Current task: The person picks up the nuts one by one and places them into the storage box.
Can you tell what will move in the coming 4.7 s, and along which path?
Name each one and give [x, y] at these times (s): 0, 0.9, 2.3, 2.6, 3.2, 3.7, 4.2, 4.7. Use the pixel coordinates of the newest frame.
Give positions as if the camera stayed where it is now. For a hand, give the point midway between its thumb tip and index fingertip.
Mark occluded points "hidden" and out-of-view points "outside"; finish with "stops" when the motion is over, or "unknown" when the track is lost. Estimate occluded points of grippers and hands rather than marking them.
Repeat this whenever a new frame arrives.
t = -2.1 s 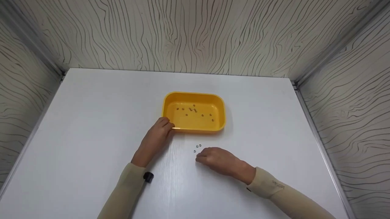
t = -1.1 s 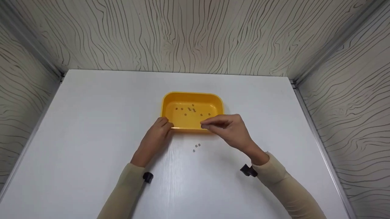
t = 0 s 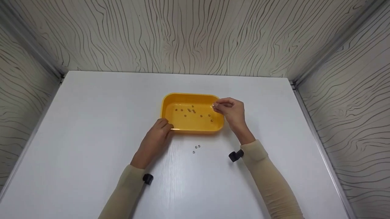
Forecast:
small metal nut: [213, 106] [208, 113] stops
right hand: [220, 108] [222, 111] [205, 151] [203, 154] [205, 155] [205, 155] [205, 152] [205, 142]

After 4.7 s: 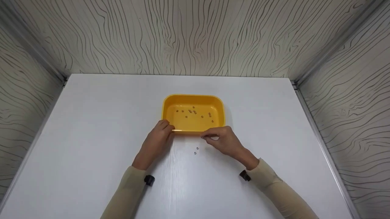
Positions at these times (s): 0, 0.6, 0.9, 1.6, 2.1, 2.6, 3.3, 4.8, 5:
small metal nut: hidden [204, 122] [206, 115] stops
right hand: [206, 143] [209, 126] [212, 117] [212, 115] [210, 121] [202, 145] [201, 154] [203, 157] [204, 156]

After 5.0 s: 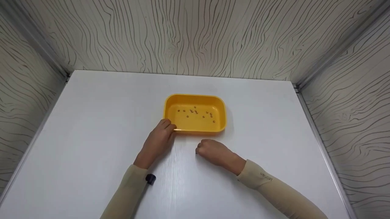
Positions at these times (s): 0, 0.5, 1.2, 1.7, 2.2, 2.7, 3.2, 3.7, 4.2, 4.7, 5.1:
small metal nut: hidden hidden [209, 116] [208, 109] [210, 111] [198, 112] stops
right hand: [205, 156] [207, 149] [215, 122] [215, 113] [215, 113] [214, 116] [204, 139] [198, 155] [200, 160] [204, 161] [204, 161]

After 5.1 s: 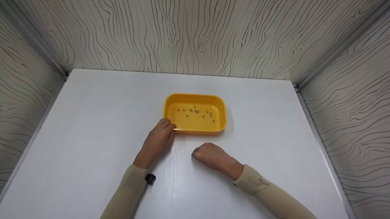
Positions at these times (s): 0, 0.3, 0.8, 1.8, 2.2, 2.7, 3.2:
small metal nut: hidden hidden hidden [200, 127] [206, 115] [211, 113] [214, 113]
right hand: [204, 161] [203, 160] [201, 159] [205, 132] [212, 119] [218, 115] [220, 114]

